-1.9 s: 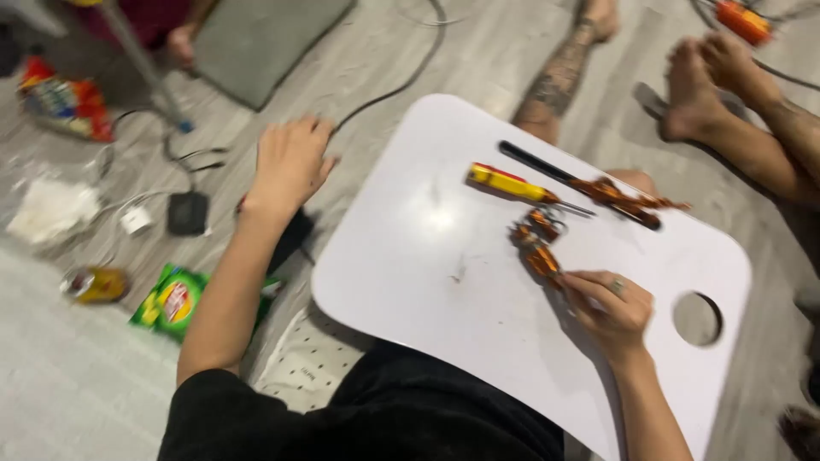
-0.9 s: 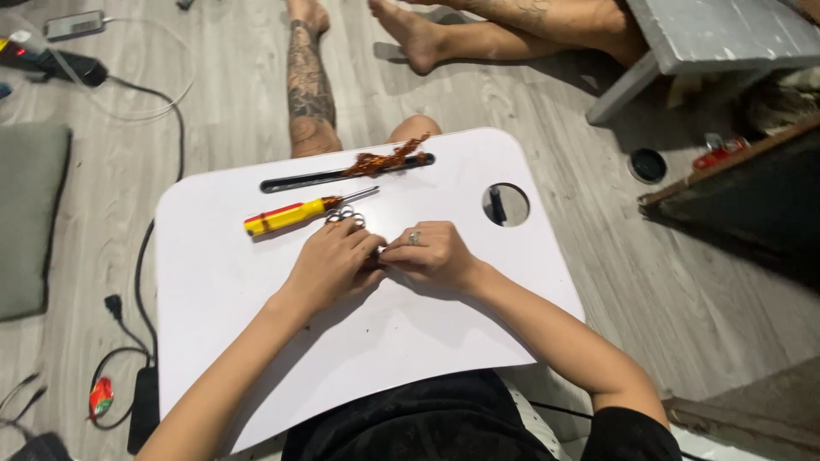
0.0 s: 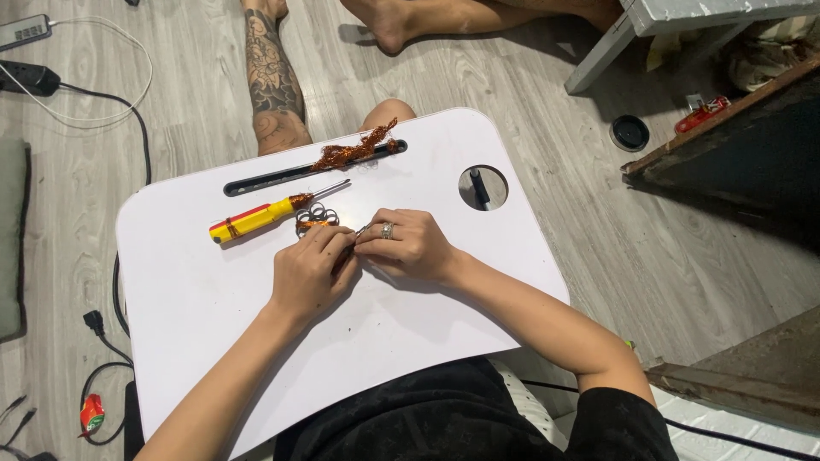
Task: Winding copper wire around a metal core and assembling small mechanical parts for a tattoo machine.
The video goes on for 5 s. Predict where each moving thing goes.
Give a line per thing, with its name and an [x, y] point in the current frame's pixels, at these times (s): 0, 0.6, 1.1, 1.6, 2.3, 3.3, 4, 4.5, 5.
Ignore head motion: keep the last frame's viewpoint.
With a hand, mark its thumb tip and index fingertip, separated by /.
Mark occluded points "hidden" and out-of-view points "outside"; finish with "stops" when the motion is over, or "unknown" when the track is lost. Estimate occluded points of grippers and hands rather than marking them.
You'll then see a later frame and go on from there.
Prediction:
right hand: [354, 248]/[359, 252] [367, 237]/[371, 240] [360, 239]/[368, 241] [359, 242]/[364, 242] [358, 243]/[365, 244] [363, 237]/[365, 237] stops

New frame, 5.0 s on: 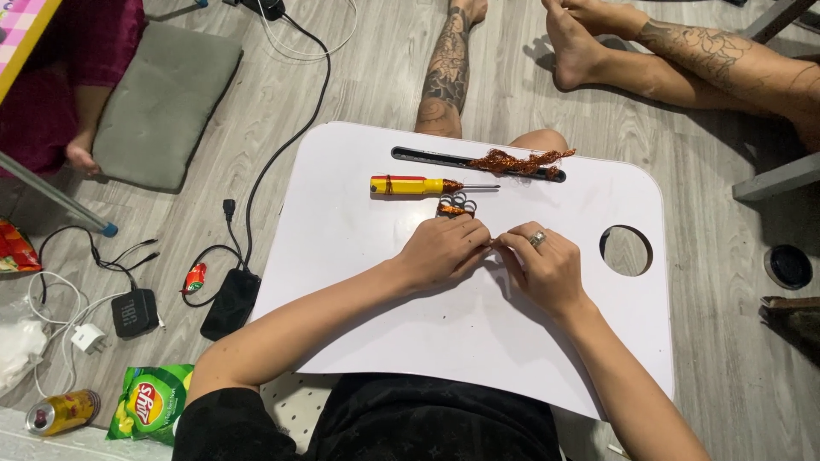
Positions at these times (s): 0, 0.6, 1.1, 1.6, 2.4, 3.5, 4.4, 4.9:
copper-wound metal core with shaft: [487, 243] [475, 241] [473, 242] [475, 242] [478, 247] [488, 241] [507, 251] [505, 252]
left hand: [488, 247]/[482, 244] [487, 239]/[481, 244] [488, 238]/[485, 241] [486, 239]/[484, 240] [484, 239]/[479, 241] [473, 211]/[474, 220] [486, 235]/[488, 229] [489, 242]/[494, 233]
right hand: [501, 238]/[502, 240] [490, 251]/[495, 237] [495, 251]/[496, 235] [496, 246]/[496, 237] [498, 245]/[496, 237] [503, 249]/[480, 225] [519, 244]/[500, 222] [519, 239]/[492, 226]

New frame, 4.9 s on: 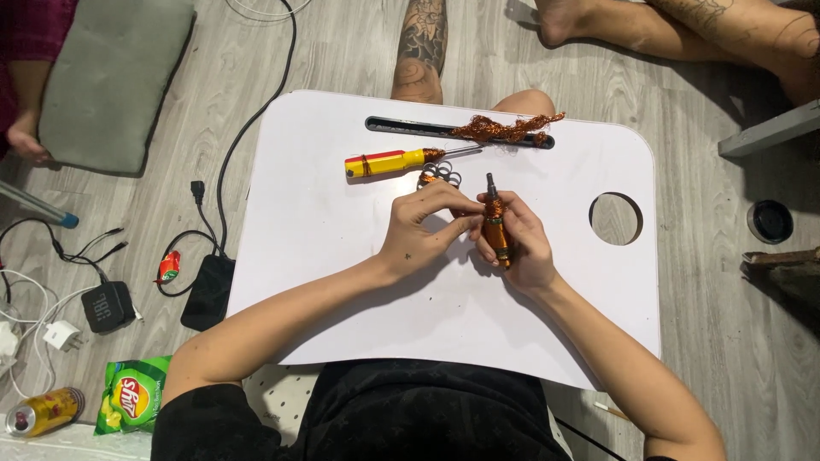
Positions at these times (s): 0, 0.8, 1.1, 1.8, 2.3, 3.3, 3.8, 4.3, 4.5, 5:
copper-wound metal core with shaft: [496, 225] [490, 226] [488, 221] [484, 216] [484, 216] [481, 220] [479, 223] stops
left hand: [479, 216]/[483, 206] [478, 222]/[481, 216] [468, 213]/[479, 206] [467, 214]/[472, 208] [467, 217]/[475, 211] [471, 212]/[469, 203] [469, 211]/[466, 203] [468, 212]/[470, 199] stops
right hand: [510, 211]/[481, 198] [494, 218]/[482, 191] [489, 216]/[481, 191] [476, 220]/[475, 190] [476, 222]/[476, 192] [468, 227]/[474, 195] [463, 230]/[468, 197] [460, 236]/[469, 200] [460, 236]/[469, 199] [456, 241]/[463, 204]

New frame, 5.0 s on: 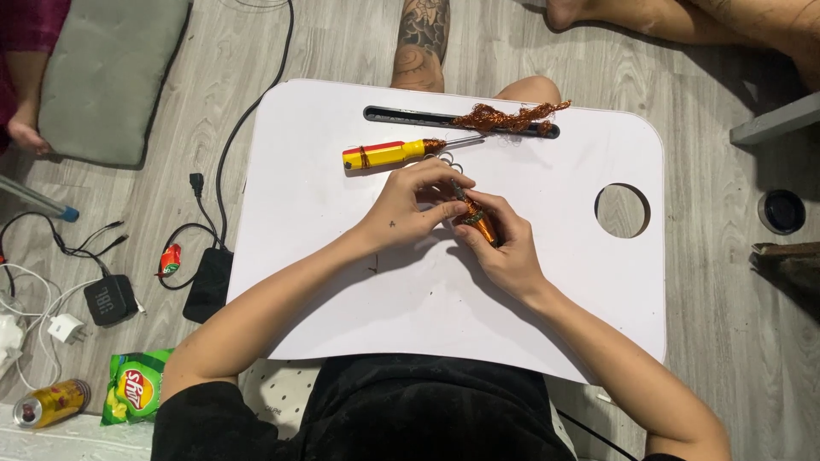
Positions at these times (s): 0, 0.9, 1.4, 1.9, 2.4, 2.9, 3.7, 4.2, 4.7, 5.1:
copper-wound metal core with shaft: [475, 216] [473, 217] [479, 214] [461, 235] [475, 235] [486, 211] [491, 196] [483, 205] [497, 218] [493, 207]
left hand: [469, 205]/[471, 181] [459, 204]/[448, 205] [462, 217]/[451, 224] [458, 207]/[443, 206] [460, 201]/[456, 194] [467, 194]/[456, 180] [458, 199]/[449, 181] [463, 208]/[465, 192] [467, 225]/[472, 210] [465, 215]/[472, 197]
right hand: [455, 230]/[462, 192] [451, 232]/[456, 191] [462, 224]/[464, 185] [437, 242]/[446, 222] [452, 241]/[465, 210] [466, 213]/[476, 183] [476, 203]/[474, 185] [482, 199]/[474, 184] [489, 193]/[499, 166] [496, 209]/[487, 166]

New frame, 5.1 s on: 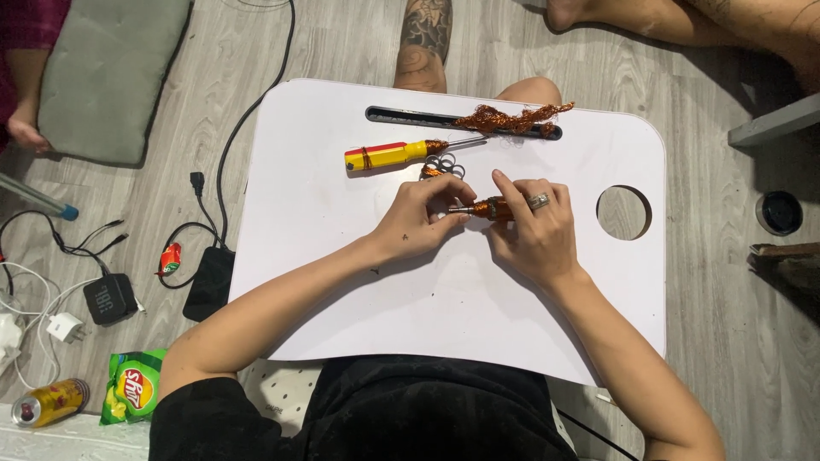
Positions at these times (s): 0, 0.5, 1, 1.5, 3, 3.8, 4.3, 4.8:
copper-wound metal core with shaft: [496, 209] [498, 201] [483, 210] [468, 189] [461, 197] stops
left hand: [468, 217]/[474, 199] [466, 201]/[468, 175] [479, 224]/[483, 191] [466, 190]/[467, 181] [479, 212]/[463, 184] [475, 208]/[458, 184] [479, 210]/[479, 183] [473, 201]/[477, 177]
right hand: [498, 211]/[489, 168] [497, 203]/[501, 168] [479, 217]/[512, 173] [473, 222]/[489, 192] [501, 200]/[511, 165] [499, 196]/[503, 191] [515, 189]/[522, 188] [518, 203]/[527, 203]

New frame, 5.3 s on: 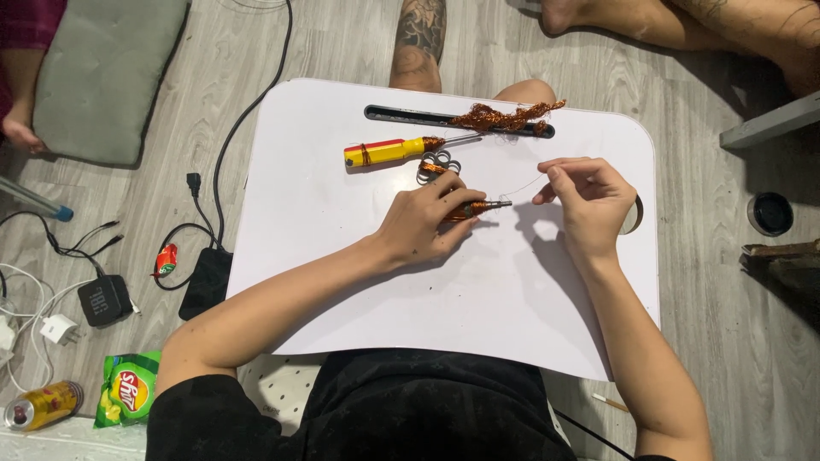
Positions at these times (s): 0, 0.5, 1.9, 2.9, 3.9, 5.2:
copper-wound metal core with shaft: [464, 210] [453, 186] [455, 201] [420, 211] stops
left hand: [477, 217]/[481, 197] [459, 190]/[475, 167] [472, 204]/[483, 180] [458, 207]/[484, 185] [469, 203]/[478, 202] [470, 204]/[481, 205]
right hand: [549, 169]/[556, 169] [573, 157]/[577, 157] [515, 184]/[507, 190] [498, 202]/[500, 193] [514, 197]/[508, 199] [500, 194]/[496, 198]

